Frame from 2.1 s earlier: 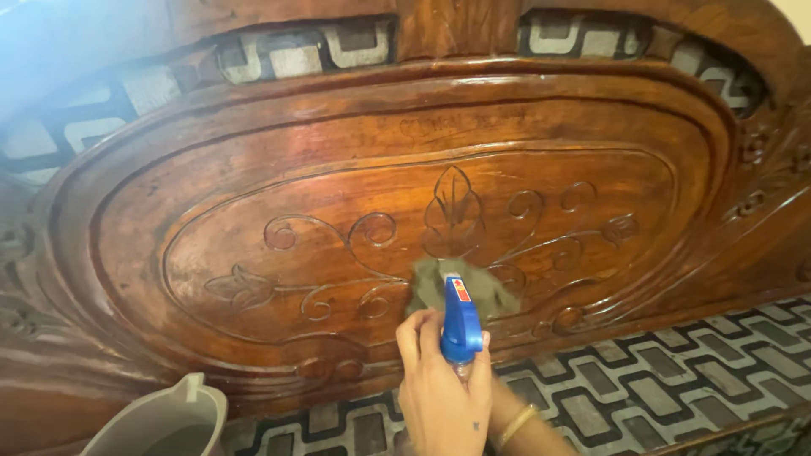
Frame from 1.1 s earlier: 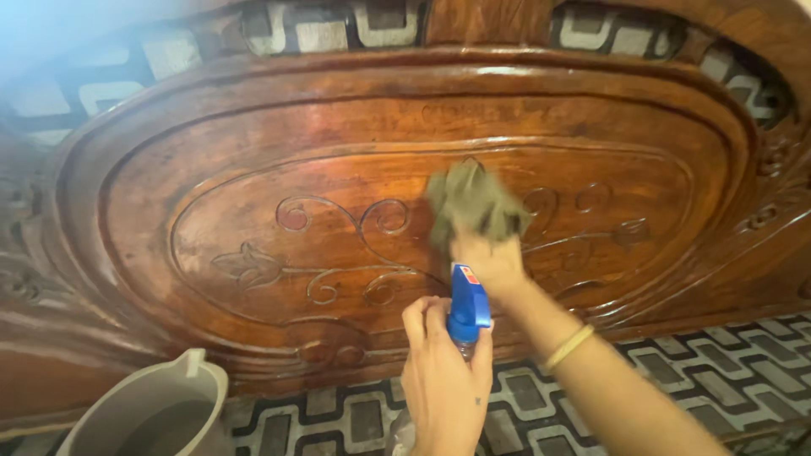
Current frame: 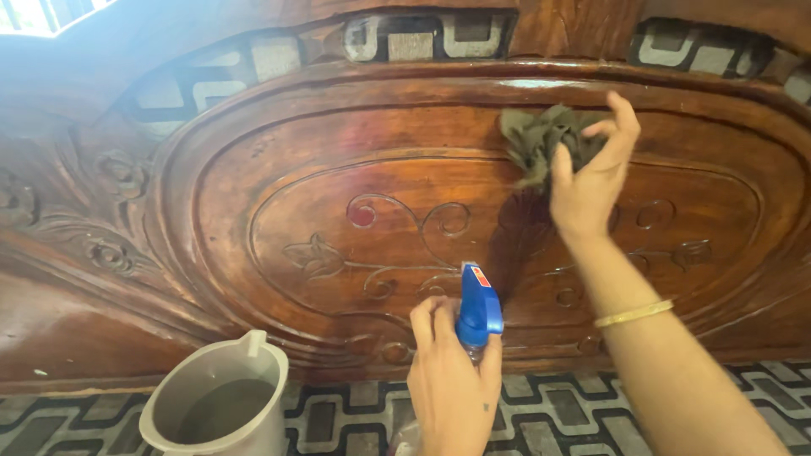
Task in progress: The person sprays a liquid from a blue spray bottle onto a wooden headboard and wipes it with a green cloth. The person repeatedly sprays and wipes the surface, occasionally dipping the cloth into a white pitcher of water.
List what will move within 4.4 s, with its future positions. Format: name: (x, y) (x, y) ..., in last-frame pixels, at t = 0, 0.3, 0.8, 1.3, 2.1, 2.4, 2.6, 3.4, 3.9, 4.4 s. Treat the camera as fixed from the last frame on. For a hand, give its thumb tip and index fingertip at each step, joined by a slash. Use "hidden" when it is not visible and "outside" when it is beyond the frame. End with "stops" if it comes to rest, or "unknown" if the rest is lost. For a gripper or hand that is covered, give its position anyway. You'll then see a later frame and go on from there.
clear spray bottle with blue trigger head: (469, 357) (479, 350) (449, 260) (436, 269) (431, 370) (426, 396) (430, 400) (455, 389) (468, 393) (482, 398)
olive green cloth: (547, 146) (532, 190) (527, 126) (508, 171) (459, 281) (443, 330) (489, 331) (486, 339) (442, 351) (519, 354)
left hand: (494, 331)/(448, 301) (517, 311)/(468, 294) (511, 167)/(464, 170) (491, 158)/(457, 177) (465, 297)/(426, 288) (451, 345)/(414, 349) (455, 357)/(417, 363) (486, 372)/(448, 367) (493, 385)/(457, 374) (509, 394)/(474, 379)
right hand: (562, 154)/(591, 115) (517, 221)/(540, 163) (535, 163)/(527, 103) (472, 209)/(465, 150) (449, 327)/(447, 289) (451, 368)/(429, 346) (513, 344)/(493, 327) (504, 367)/(488, 345) (449, 387)/(442, 372) (533, 379)/(514, 357)

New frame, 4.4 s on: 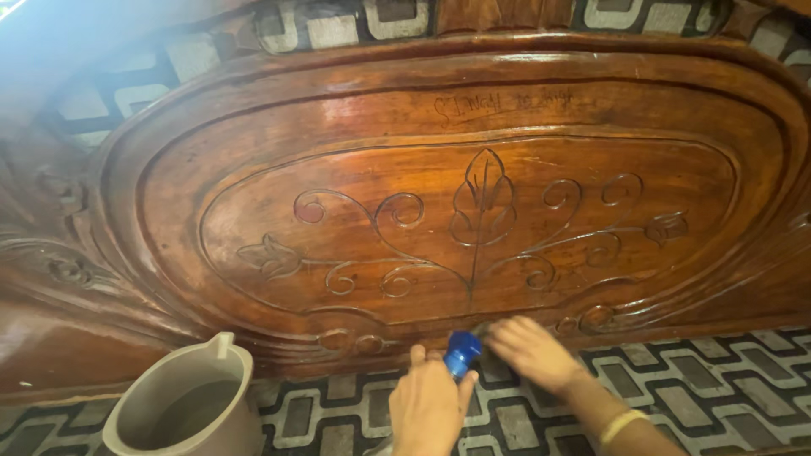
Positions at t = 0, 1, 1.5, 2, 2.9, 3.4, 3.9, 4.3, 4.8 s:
clear spray bottle with blue trigger head: (447, 383) (472, 378) (492, 366) (580, 400) (596, 390) (600, 382) (587, 390) (572, 373) (553, 372)
olive green cloth: (494, 334) (540, 332) (585, 315) (625, 322) (624, 321) (758, 241) (687, 282) (739, 272) (551, 331)
left hand: (473, 377)/(441, 364) (497, 379)/(461, 358) (518, 347)/(478, 316) (595, 412)/(555, 371) (613, 400)/(566, 368) (619, 388)/(576, 357) (606, 397)/(562, 359) (590, 374)/(550, 341) (577, 371)/(536, 340)
right hand: (509, 358)/(490, 337) (561, 339)/(544, 318) (600, 323)/(628, 308) (631, 329)/(655, 315) (609, 333)/(636, 312) (754, 248)/(798, 220) (686, 294)/(716, 271) (736, 280)/(769, 266) (551, 339)/(578, 326)

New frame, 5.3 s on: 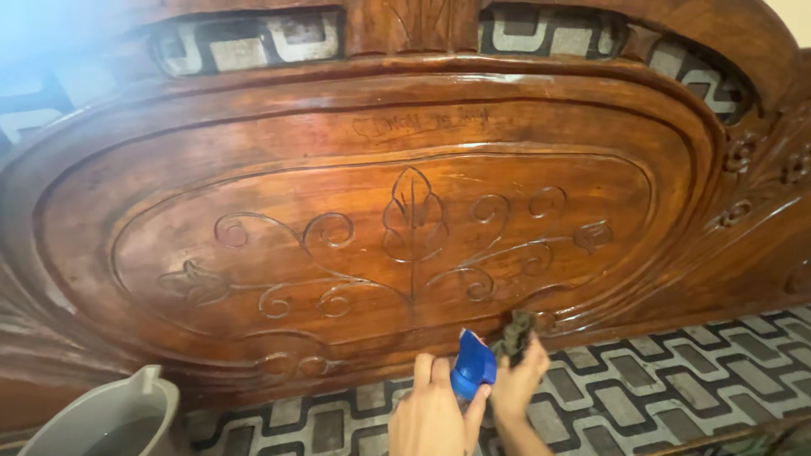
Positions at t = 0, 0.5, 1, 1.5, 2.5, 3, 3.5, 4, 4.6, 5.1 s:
clear spray bottle with blue trigger head: (463, 395) (439, 400) (366, 418) (334, 443) (358, 436) (355, 437) (330, 438) (321, 440) (299, 429) (285, 417)
olive green cloth: (516, 336) (531, 342) (335, 379) (495, 351) (458, 348) (481, 348) (353, 293) (381, 282) (446, 219) (447, 209)
left hand: (485, 393)/(447, 364) (468, 391)/(430, 370) (403, 396)/(366, 373) (375, 418)/(337, 395) (394, 413)/(358, 391) (389, 422)/(357, 389) (369, 418)/(334, 392) (360, 418)/(324, 397) (341, 402)/(310, 382) (325, 370)/(300, 348)
right hand: (504, 353)/(531, 330) (494, 362)/(514, 359) (434, 379)/(409, 358) (503, 363)/(507, 363) (472, 375)/(458, 348) (444, 376)/(450, 365) (379, 245)/(374, 228) (362, 304)/(372, 265) (432, 246)/(431, 217) (442, 229)/(448, 202)

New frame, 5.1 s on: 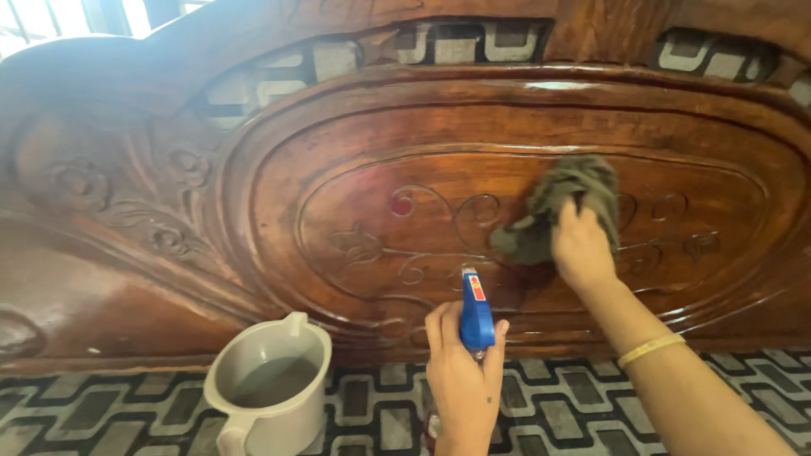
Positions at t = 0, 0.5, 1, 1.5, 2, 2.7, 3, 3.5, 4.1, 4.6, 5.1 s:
clear spray bottle with blue trigger head: (471, 355) (539, 344) (555, 339) (519, 365) (542, 357) (572, 384) (541, 356) stops
olive green cloth: (565, 209) (556, 279) (641, 185) (481, 228) (504, 234) (438, 252) (453, 255) (435, 271) (340, 328) (391, 346) (387, 362)
white plastic pitcher: (271, 386) (271, 386) (271, 386) (271, 386) (271, 386) (271, 386) (271, 386) (271, 386) (331, 399) (376, 381) (386, 397)
left hand: (502, 322)/(467, 305) (571, 318)/(529, 298) (607, 331)/(545, 274) (364, 427)/(313, 359) (539, 408)/(508, 369) (576, 454)/(526, 379) (536, 416)/(500, 371) (480, 420)/(454, 361) (351, 416)/(363, 395) (404, 415)/(403, 392) (369, 367)/(360, 309)
right hand: (558, 227)/(567, 203) (540, 316)/(542, 291) (641, 197)/(644, 174) (493, 241)/(488, 218) (522, 243)/(502, 209) (446, 251)/(428, 226) (463, 256)/(448, 224) (438, 271)/(423, 240) (343, 318)/(333, 293) (399, 388)/(382, 382) (385, 359)/(374, 344)

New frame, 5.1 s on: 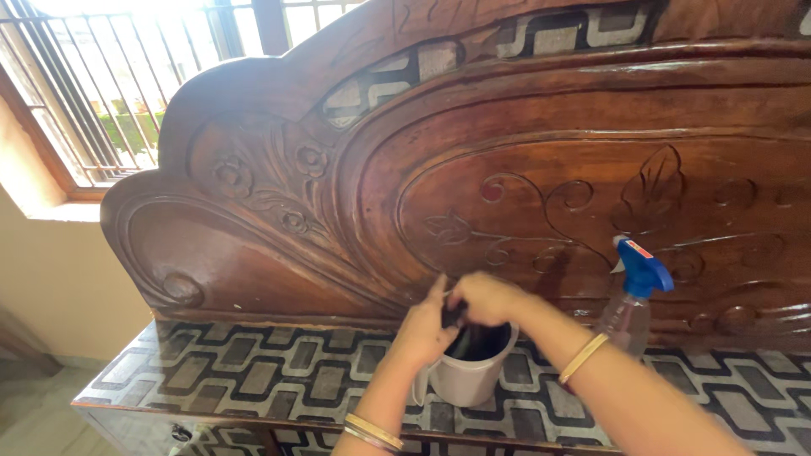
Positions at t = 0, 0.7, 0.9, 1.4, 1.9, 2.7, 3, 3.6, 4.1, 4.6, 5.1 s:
olive green cloth: (466, 327) (467, 334) (464, 331) (469, 327) (457, 344) (475, 301) (466, 301) (455, 305) (452, 294) (469, 292) (463, 281)
left hand: (451, 329)/(443, 279) (457, 358)/(458, 345) (453, 356)/(453, 349) (445, 315)/(449, 308) (446, 319)/(451, 318) (458, 307)/(450, 282) (440, 305)/(442, 274) (441, 303)/(439, 275) (445, 305)/(441, 269) (458, 307)/(452, 275) (463, 302)/(430, 255)
right hand: (464, 324)/(453, 311) (477, 335)/(473, 335) (462, 331)/(466, 332) (480, 307)/(463, 298) (450, 326)/(447, 323) (502, 282)/(485, 265) (485, 311)/(467, 270) (449, 328)/(442, 270) (464, 312)/(456, 274) (474, 302)/(472, 275) (460, 297)/(471, 250)

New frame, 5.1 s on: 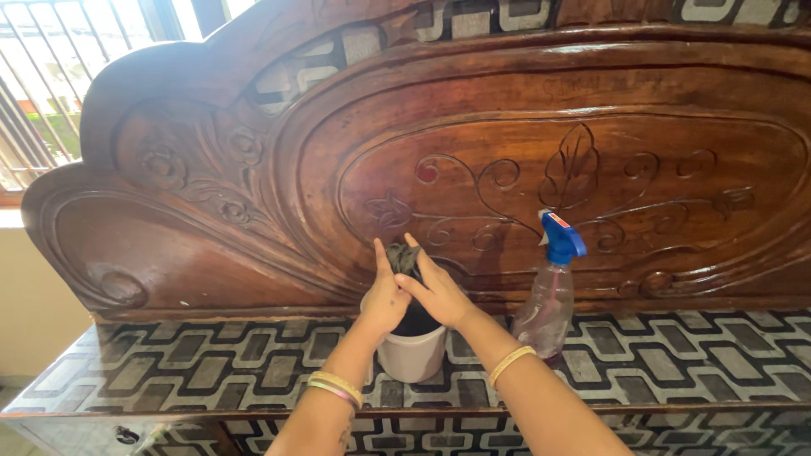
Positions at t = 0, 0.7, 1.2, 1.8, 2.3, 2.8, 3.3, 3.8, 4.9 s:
clear spray bottle with blue trigger head: (549, 294) (549, 294) (549, 294) (549, 294) (549, 294) (549, 294) (549, 294) (549, 294) (543, 276)
olive green cloth: (404, 263) (414, 269) (403, 299) (399, 302) (408, 267) (454, 174) (462, 112) (562, 90) (592, 121)
white plastic pitcher: (409, 334) (409, 334) (409, 334) (409, 334) (409, 334) (328, 338) (283, 330) stops
left hand: (407, 284)/(374, 240) (401, 294)/(428, 256) (390, 293)/(390, 292) (390, 296)/(390, 297) (365, 305)/(352, 276) (287, 317)/(276, 330) (341, 270)/(326, 251) (548, 266)/(502, 203) (548, 267)/(510, 224)
right hand: (399, 279)/(411, 233) (398, 305)/(392, 278) (406, 308)/(408, 303) (409, 310)/(408, 301) (393, 290)/(411, 246) (440, 185)/(460, 156) (442, 159)/(434, 120) (563, 126)/(543, 83) (607, 149)/(589, 114)

